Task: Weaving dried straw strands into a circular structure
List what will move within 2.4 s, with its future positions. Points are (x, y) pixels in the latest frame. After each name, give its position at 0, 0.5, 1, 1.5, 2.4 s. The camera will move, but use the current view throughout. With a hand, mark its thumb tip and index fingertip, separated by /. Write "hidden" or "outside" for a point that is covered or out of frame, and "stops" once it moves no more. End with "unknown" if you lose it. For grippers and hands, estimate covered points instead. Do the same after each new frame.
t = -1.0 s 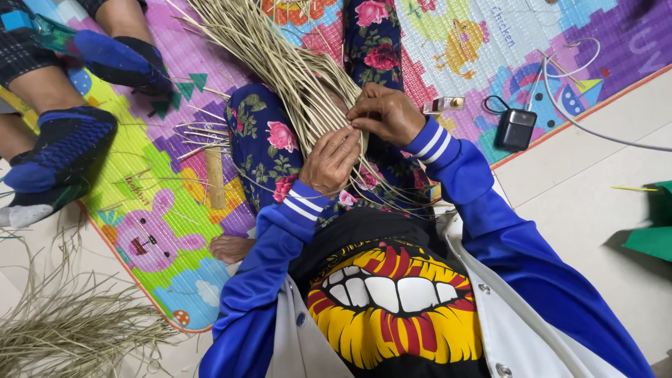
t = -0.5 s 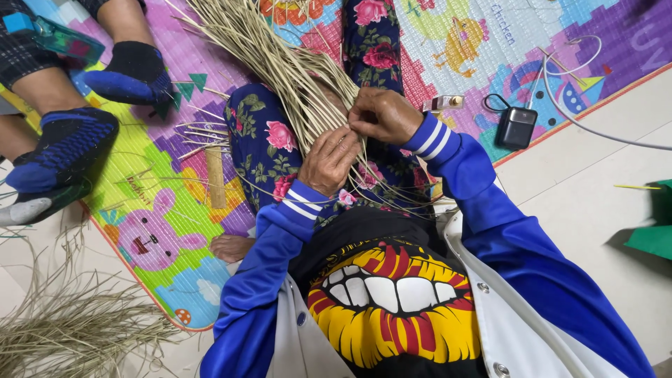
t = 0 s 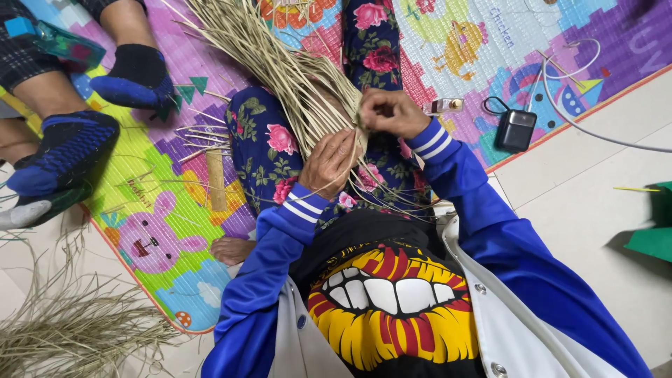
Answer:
partly woven straw bundle: (315, 100) (312, 100) (317, 99) (309, 90) (304, 109)
left hand: (356, 152)/(358, 143) (354, 148)/(356, 142) (342, 154)/(343, 144) (343, 125)/(337, 123) (302, 159)/(297, 160)
right hand: (362, 125)/(363, 122) (364, 133)/(363, 127) (361, 105)/(353, 98) (341, 113)/(341, 108) (335, 100)/(338, 86)

